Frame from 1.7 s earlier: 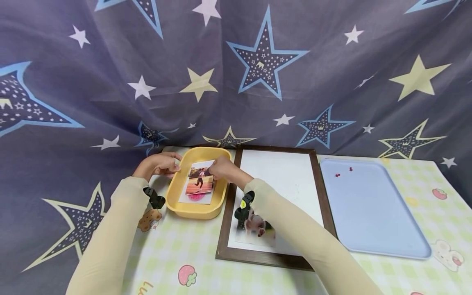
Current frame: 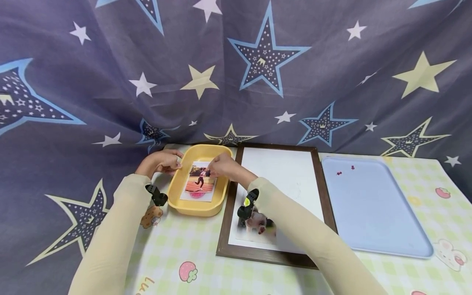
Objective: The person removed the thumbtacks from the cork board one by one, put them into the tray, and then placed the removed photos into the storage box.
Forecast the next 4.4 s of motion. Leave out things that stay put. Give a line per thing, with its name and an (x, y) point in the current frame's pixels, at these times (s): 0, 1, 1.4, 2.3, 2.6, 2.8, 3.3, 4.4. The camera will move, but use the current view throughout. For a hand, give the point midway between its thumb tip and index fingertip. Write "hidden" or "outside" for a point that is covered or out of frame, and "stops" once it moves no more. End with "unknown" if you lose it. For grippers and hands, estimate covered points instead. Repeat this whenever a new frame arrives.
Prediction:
left hand: (177, 163) (177, 162) (187, 153) (248, 175) (258, 194) (260, 203) (260, 214) (260, 216)
right hand: (205, 170) (218, 163) (233, 169) (253, 178) (255, 181) (253, 184) (252, 189) (253, 192)

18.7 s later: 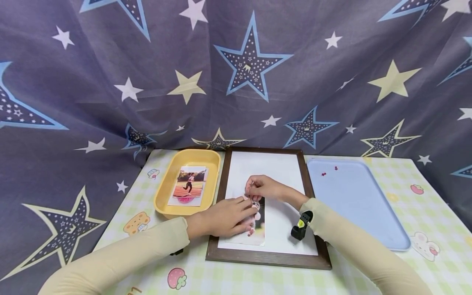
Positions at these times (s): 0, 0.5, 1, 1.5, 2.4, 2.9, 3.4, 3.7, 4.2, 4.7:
red thumbtack: hidden hidden hidden hidden (249, 195) (252, 185) (270, 170) (285, 160) (311, 159) (328, 163)
right hand: (242, 191) (242, 192) (242, 192) (242, 192) (241, 189) (247, 182) (263, 165) (278, 159) (303, 156) (320, 157)

